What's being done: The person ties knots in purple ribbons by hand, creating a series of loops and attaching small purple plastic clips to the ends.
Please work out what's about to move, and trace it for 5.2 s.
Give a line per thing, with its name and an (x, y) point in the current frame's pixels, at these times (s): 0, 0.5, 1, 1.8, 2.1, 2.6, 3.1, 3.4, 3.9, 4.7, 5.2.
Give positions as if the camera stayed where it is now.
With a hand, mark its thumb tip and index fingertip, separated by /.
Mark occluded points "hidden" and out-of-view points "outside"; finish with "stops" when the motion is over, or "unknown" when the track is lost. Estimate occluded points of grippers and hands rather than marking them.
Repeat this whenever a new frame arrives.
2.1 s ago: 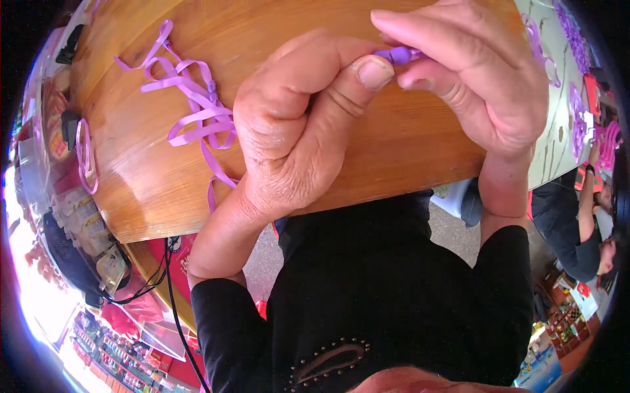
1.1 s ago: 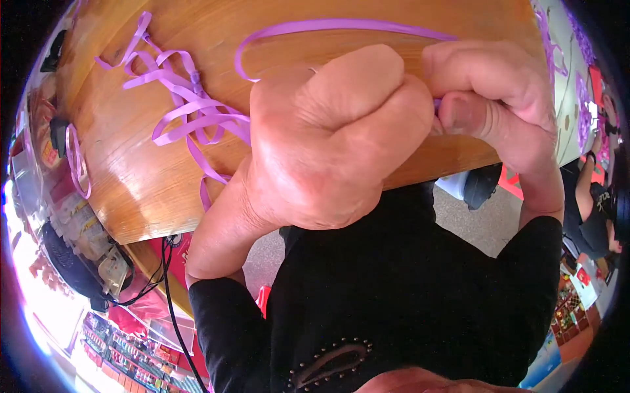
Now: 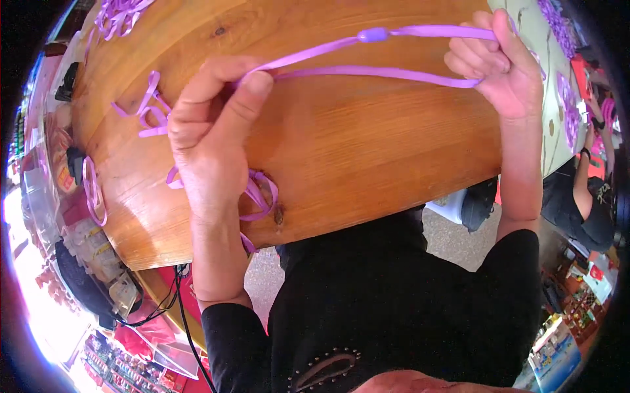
purple knotted ribbon loop: (374, 37) (393, 41) (390, 61) (437, 16) stops
purple ribbon with knots: (197, 157) (197, 157) (197, 157) (278, 111) (284, 102) (299, 76) (348, 79) (297, 70) (248, 97) (280, 91) (272, 95)
tangled purple ribbon: (153, 110) (153, 110) (153, 110) (199, 157) (189, 146) (153, 152) (116, 135) stops
left hand: (265, 82)/(260, 67) (224, 58)/(216, 46) (100, 119)/(84, 120) (181, 129)/(172, 104) (230, 148)/(210, 115) (114, 88)/(97, 79) (302, 77)/(303, 60) (194, 93)/(186, 82) (338, 79)/(330, 65) (324, 76)/(324, 68) (307, 78)/(313, 52)
right hand: (500, 14)/(500, 45) (524, 4)/(527, 26) (368, 47)/(365, 29) outside unknown

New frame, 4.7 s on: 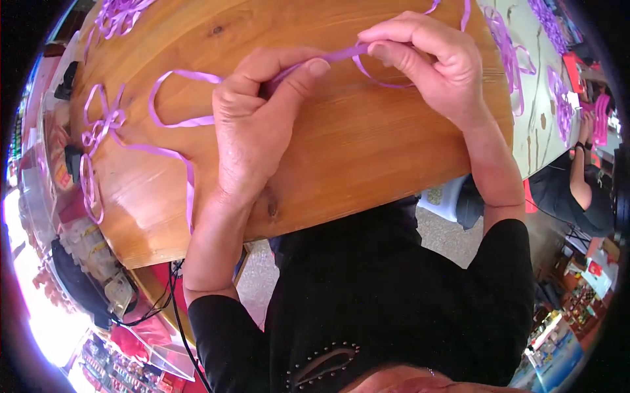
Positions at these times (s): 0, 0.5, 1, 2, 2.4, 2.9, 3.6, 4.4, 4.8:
purple ribbon with knots: (276, 81) (256, 89) (244, 83) (229, 89) (234, 82) (248, 101) (248, 67) (245, 69) (241, 72)
left hand: (317, 67)/(317, 61) (301, 70)/(307, 46) (301, 70)/(305, 71) (349, 76)/(350, 75) (345, 76)/(337, 71) (375, 72)/(371, 70) (371, 57)/(361, 53) (382, 68)/(366, 68) (369, 77)/(363, 76)
right hand: (377, 52)/(370, 36) (368, 84)/(355, 73) (378, 59)/(367, 42) (377, 80)/(360, 53) (390, 66)/(380, 55) (427, 93)/(414, 77) (411, 53)/(390, 34) (406, 52)/(385, 29) (397, 62)/(382, 47)

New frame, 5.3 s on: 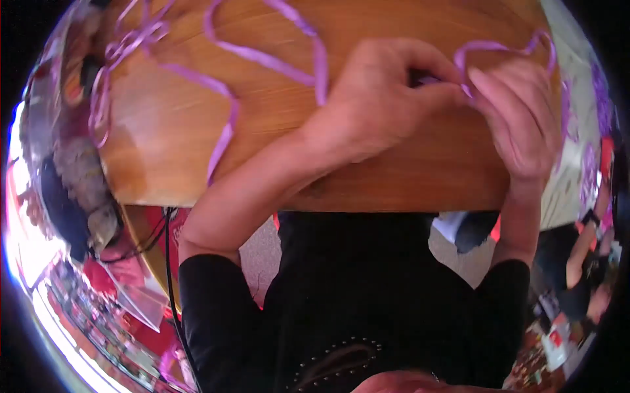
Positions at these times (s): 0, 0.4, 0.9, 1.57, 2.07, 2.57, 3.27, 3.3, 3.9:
purple ribbon with knots: (317, 44) (334, 50) (345, 52) (348, 45) (351, 40) (354, 42) stops
left hand: (464, 96)/(459, 88) (460, 93)/(453, 88) (465, 94)/(462, 83) (456, 86)/(456, 71) (439, 79)/(439, 68) (440, 81)/(440, 70) (452, 77)/(451, 68) (458, 83)/(457, 74) (462, 98)/(461, 85)
right hand: (491, 93)/(487, 71) (491, 106)/(500, 86) (495, 97)/(495, 95) (487, 95)/(484, 89) (489, 95)/(485, 81) (488, 101)/(494, 76) (499, 110)/(502, 85) (499, 111)/(503, 86) (478, 114)/(487, 96)

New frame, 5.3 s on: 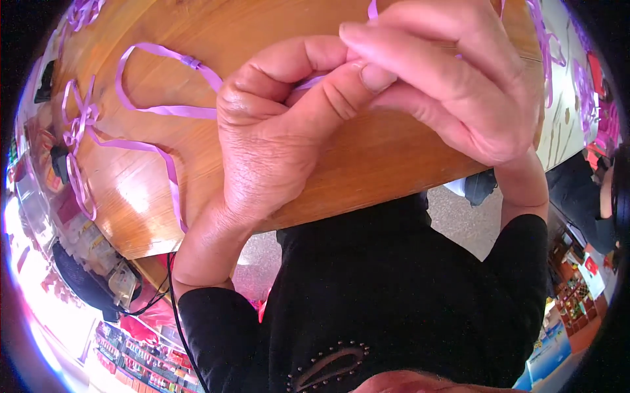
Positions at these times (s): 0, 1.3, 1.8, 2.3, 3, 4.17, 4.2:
purple ribbon with knots: (201, 67) (264, 58) (228, 134) (198, 81) (261, 4) (196, 82) (197, 82)
left hand: (359, 74)/(365, 53) (314, 38)/(322, 33) unknown
right hand: (383, 69)/(354, 25) (370, 67)/(346, 1) (416, 104)/(384, 56) (451, 22)/(417, 7) (442, 12)/outside (419, 33)/(414, 21) (419, 34)/(415, 23)

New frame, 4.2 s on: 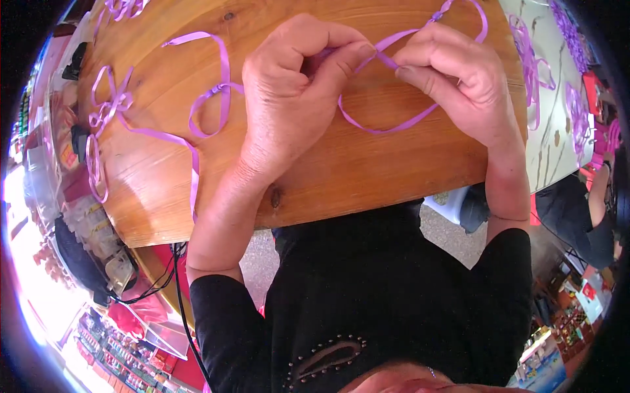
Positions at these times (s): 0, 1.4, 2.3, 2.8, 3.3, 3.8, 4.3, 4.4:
purple ribbon with knots: (236, 88) (251, 102) (248, 102) (255, 100) (254, 102) (257, 100) (258, 87) (263, 86)
left hand: (359, 51)/(352, 48) (365, 54)/(364, 46) (360, 59)/(362, 50) (378, 60)/(375, 55) (355, 56)/(353, 44) (357, 58)/(356, 43) (360, 58)/(367, 44) (345, 56)/(358, 40)
right hand: (408, 68)/(404, 59) (401, 58)/(395, 31) (409, 71)/(394, 42) (413, 63)/(421, 48) (406, 65)/(410, 50) (409, 64)/(408, 43) (409, 49)/(401, 33) (431, 60)/(416, 43)

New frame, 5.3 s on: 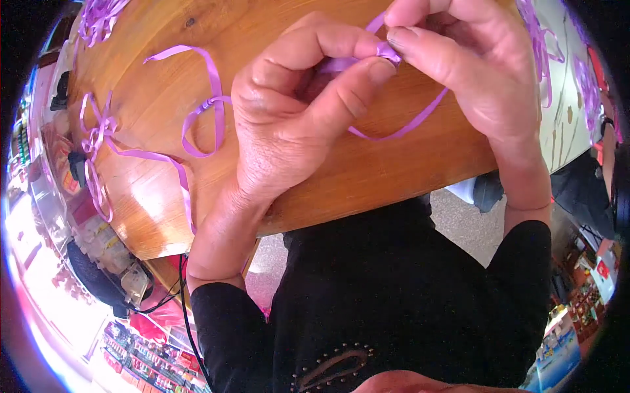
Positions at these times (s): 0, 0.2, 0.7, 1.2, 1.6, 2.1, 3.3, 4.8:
purple ribbon with knots: (222, 99) (221, 100) (220, 99) (224, 97) (217, 101) (223, 96) (270, 60) (206, 104)
left hand: (363, 69)/(374, 49) (357, 63)/(366, 42) (337, 56)/(348, 32) (360, 67)/(370, 42) (342, 59)/(350, 39) (351, 55)/(356, 40) (322, 46)/(320, 40) (333, 40)/(328, 24)
right hand: (412, 43)/(403, 20) (408, 36)/(400, 19) (413, 38)/(406, 15) (412, 51)/(418, 37) (420, 44)/(417, 27) (413, 58)/(386, 4) (408, 40)/outside (378, 75)/(346, 53)

